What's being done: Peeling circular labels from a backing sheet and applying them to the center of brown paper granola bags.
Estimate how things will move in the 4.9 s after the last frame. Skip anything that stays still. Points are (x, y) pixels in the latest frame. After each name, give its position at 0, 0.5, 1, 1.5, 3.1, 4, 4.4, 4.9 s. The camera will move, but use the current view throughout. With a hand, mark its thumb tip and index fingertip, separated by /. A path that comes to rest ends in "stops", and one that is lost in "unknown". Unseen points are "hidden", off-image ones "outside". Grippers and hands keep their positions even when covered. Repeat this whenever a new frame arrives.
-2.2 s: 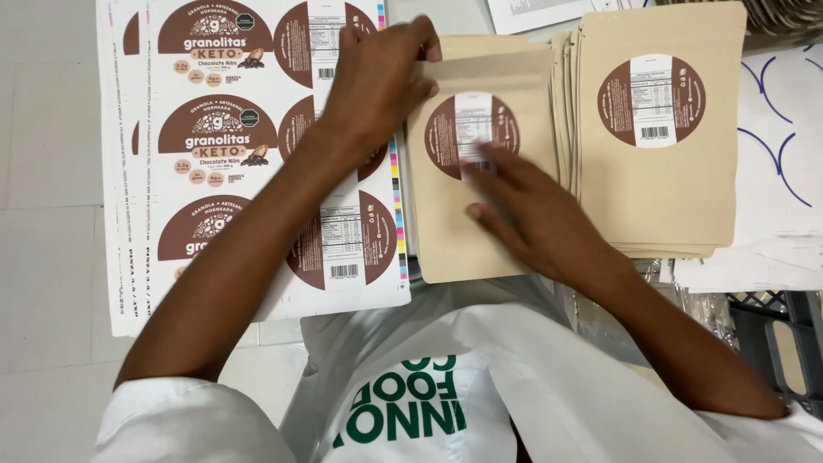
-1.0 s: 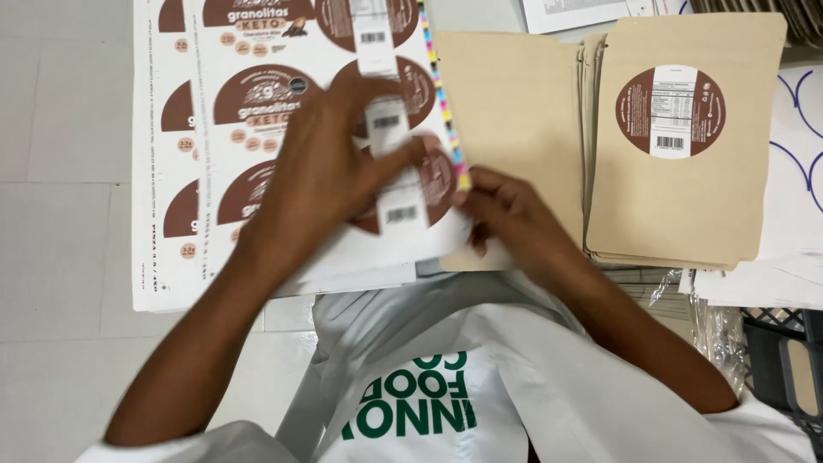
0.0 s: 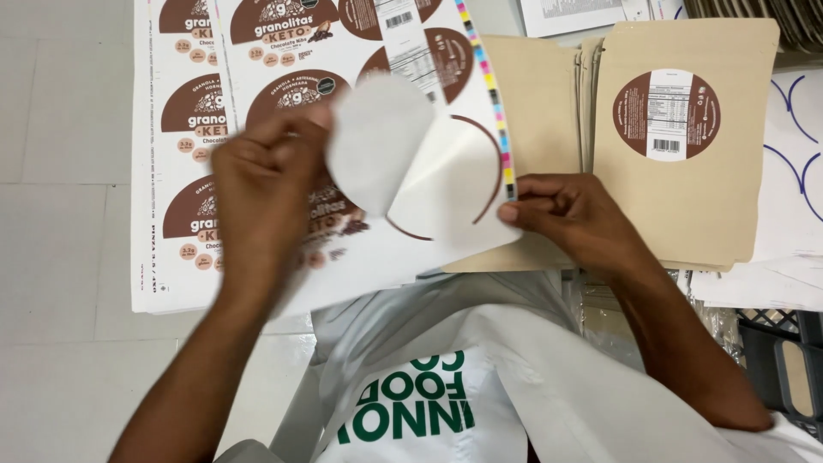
label backing sheet: (373, 141) (385, 137) (383, 152) (411, 152) hidden hidden hidden hidden
round nutrition label: (383, 141) (571, 402) stops
round nutrition label: (418, 67) (437, 99) (440, 127) (389, 427) (388, 414) stops
round nutrition label: (390, 8) (403, 18) (437, 44) (455, 40) outside (502, 123) (500, 120) (538, 103)
left hand: (325, 119)/(340, 117) (533, 309)/(554, 273) (449, 146)/(456, 144) (338, 448)/(420, 414) outside (470, 85)/(458, 84) (463, 78)/(448, 54) (444, 112)/(423, 79)
right hand: (499, 213)/(487, 211) (484, 126)/(470, 125) (476, 165)/(460, 145) (515, 115)/(504, 118) unknown

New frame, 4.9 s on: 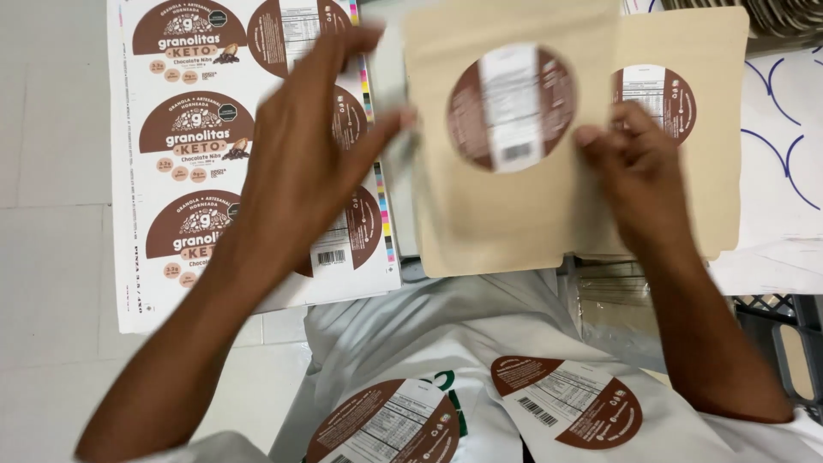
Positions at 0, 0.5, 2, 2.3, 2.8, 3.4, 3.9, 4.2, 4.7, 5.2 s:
brown paper bag: (512, 129) (667, 121) (670, 126) (670, 126) hidden hidden hidden hidden hidden hidden
brown paper bag: hidden (485, 157) (485, 157) (500, 122) (676, 105) (681, 115) (681, 115) (681, 115) (681, 115) hidden
brown paper bag: hidden hidden hidden hidden (482, 162) (482, 162) (482, 162) (482, 162) (500, 146) (639, 127)
round nutrition label: (566, 403) (566, 403) (566, 403) (566, 403) (554, 404) (499, 166) (478, 139) (469, 140) (492, 134) (623, 98)
round nutrition label: (383, 424) (354, 382) (475, 135) (492, 97) (671, 76) (673, 82) (673, 82) (673, 82) (673, 82) hidden
round nutrition label: (512, 108) (667, 91) (661, 92) (661, 92) hidden hidden hidden hidden hidden hidden
left hand: (416, 125)/(392, 93) (335, 323)/(347, 323) (444, 84)/(431, 56) unknown
right hand: (585, 129)/(593, 131) (736, 113)/(782, 81) (458, 219)/(442, 164) (562, 156)/(589, 144) (743, 127)/(781, 103) (538, 125)/(530, 151) (497, 103)/(517, 121) (458, 153)/(464, 106) (565, 157)/(574, 160) (532, 28)/outside

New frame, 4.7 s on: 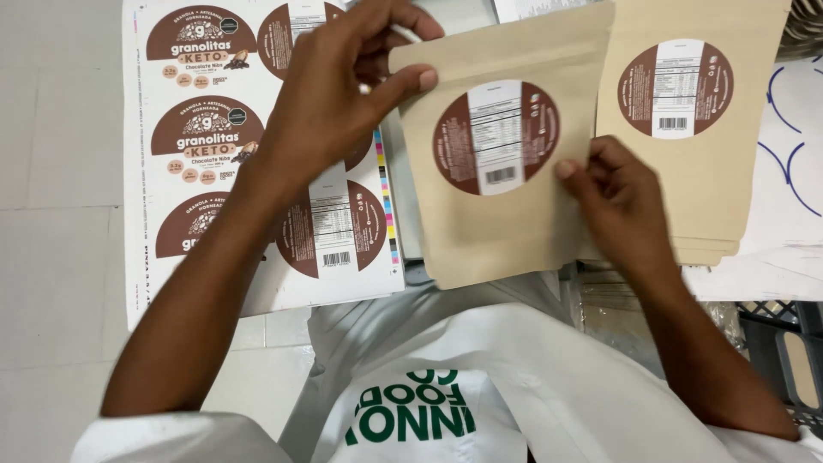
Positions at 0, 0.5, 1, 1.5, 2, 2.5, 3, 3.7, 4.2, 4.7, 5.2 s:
brown paper bag: (504, 148) (638, 127) stops
label backing sheet: (267, 154) (267, 154) (246, 155) (302, 159) (319, 159) (350, 143) (330, 149) (358, 157) (362, 182) (355, 198) (387, 32)
round nutrition label: (496, 136) (628, 99) stops
round nutrition label: (332, 229) (332, 229) (318, 214) (382, 210) (393, 216) (380, 179) (560, 408) stops
round nutrition label: (337, 139) (337, 139) (299, 127) (360, 129) (372, 132) (405, 95) (378, 97) (308, 70) (384, 422) stops
round nutrition label: (302, 41) (302, 41) (282, 41) (331, 48) (345, 51) (368, 24) (337, 28) (398, 11) (382, 64) (399, 76) (124, 15)
left hand: (437, 86)/(429, 48) (368, 305)/(374, 217) (364, 256)/(356, 254) (409, 251)/(406, 228) (418, 252)/(419, 236) (355, 207)/(378, 215) (435, 168)/(427, 128) (247, 84)/(268, 93) (380, 251)/(392, 177) (386, 119)/(390, 105) outside
right hand: (568, 161)/(577, 164) (536, 35)/outside unknown

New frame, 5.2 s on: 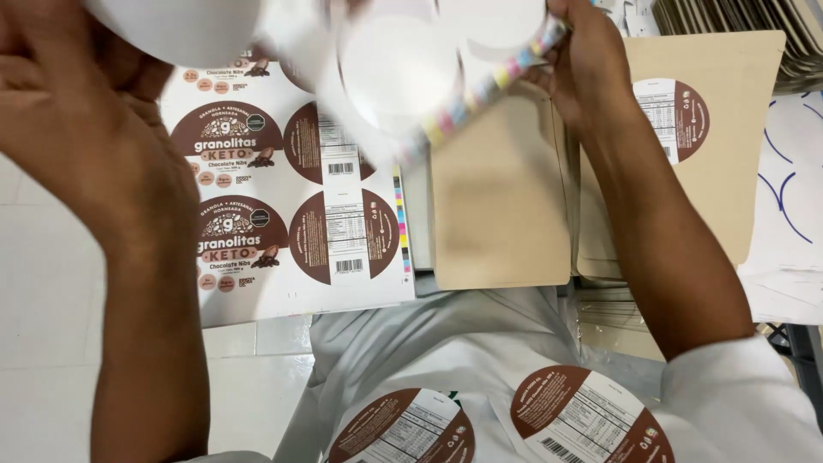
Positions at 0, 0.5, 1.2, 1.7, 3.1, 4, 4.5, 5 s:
brown paper bag: (502, 186) (502, 186) (502, 186) (502, 186) (688, 146) stops
brown paper bag: hidden hidden hidden hidden (501, 185) (501, 185) (501, 185) (508, 157)
round nutrition label: (401, 432) (401, 432) (401, 432) (401, 432) (375, 380) (491, 163) (488, 164) (506, 137)
round nutrition label: (174, 26) (384, 63) (498, 164) (490, 155) (679, 119) stops
left hand: outside/(66, 64) (324, 63)/(336, 42) (467, 131)/(453, 139) (464, 125)/(446, 111) (343, 308)/(353, 307) (466, 123)/(465, 116) (454, 117)/(447, 101) (447, 66)/(434, 44)

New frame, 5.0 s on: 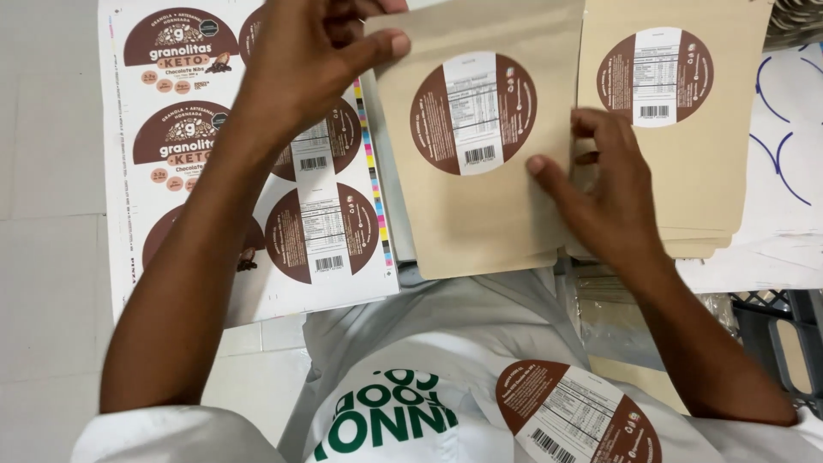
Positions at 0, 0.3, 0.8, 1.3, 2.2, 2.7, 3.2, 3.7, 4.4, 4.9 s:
brown paper bag: (478, 135) (642, 88) (672, 98) (672, 98) (672, 98) hidden hidden hidden hidden hidden
brown paper bag: hidden (463, 147) (463, 147) (463, 147) (480, 158) (675, 113) (675, 129) stops
label backing sheet: (249, 157) (249, 157) (249, 157) (249, 157) (249, 157) (249, 157) (244, 161) (266, 168) (340, 167) (339, 177)
round nutrition label: (576, 415) (576, 415) (549, 240) (472, 141) (475, 132) (673, 80) (672, 94) stops
round nutrition label: (473, 113) (629, 36) (663, 65) (663, 65) (663, 65) hidden hidden hidden hidden hidden
round nutrition label: (323, 233) (323, 233) (323, 233) (323, 233) (323, 233) (323, 233) (315, 219) (339, 227) (593, 438) (576, 411)
round nutrition label: (311, 136) (311, 136) (311, 136) (311, 136) (311, 136) (311, 136) (299, 128) (328, 144) (384, 124) (390, 138)
round nutrition label: (264, 45) (264, 45) (264, 45) (264, 45) (264, 45) (264, 45) (248, 63) (270, 68) (335, 53) (370, 83)
left hand: (404, 40)/(386, 17) (563, 324)/(528, 298) (493, 209)/(503, 219) (441, 102)/(429, 108) (428, 75)/(427, 49) (369, 315)/(369, 209) (358, 290)/(357, 265) (349, 263)/(361, 238) outside/(590, 451) (411, 168)/(419, 162)
right hand: (539, 157)/(573, 113) (725, 84)/(738, 69) (668, 91)/(628, 125) (508, 108)/(519, 117) (524, 185)/(544, 168) (767, 88)/(762, 111) (400, 241)/(376, 256) (385, 260)/(367, 250) (469, 160)/(454, 164) (440, 193)/(420, 169)

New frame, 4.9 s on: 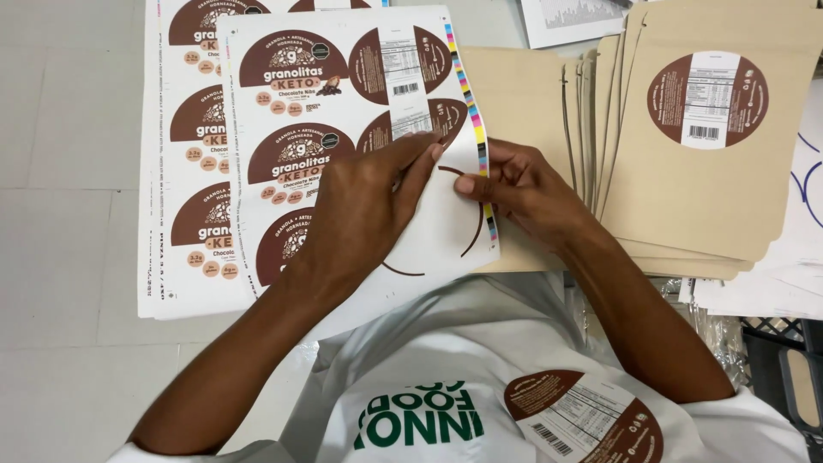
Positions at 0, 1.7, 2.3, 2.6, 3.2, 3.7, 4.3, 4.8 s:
brown paper bag: (525, 129) (525, 129) (525, 129) (525, 129) (525, 129) (525, 129) (520, 145) (705, 125)
label backing sheet: (358, 161) (412, 132) hidden hidden hidden hidden hidden hidden
round nutrition label: (411, 126) (379, 422) (379, 422) (379, 422) (379, 422) (379, 422) (379, 422) (387, 428)
round nutrition label: (400, 64) hidden outside (480, 122) (501, 141) (495, 136) (515, 134) (706, 92)
left hand: (434, 153)/(441, 149) outside outside/(166, 36) (482, 202)/(493, 118) (468, 103)/(456, 111) (458, 99)/(453, 70) (440, 89)/(437, 27) (385, 404)/(388, 402)
right hand: (459, 183)/(440, 159) (509, 68)/(519, 88) unknown

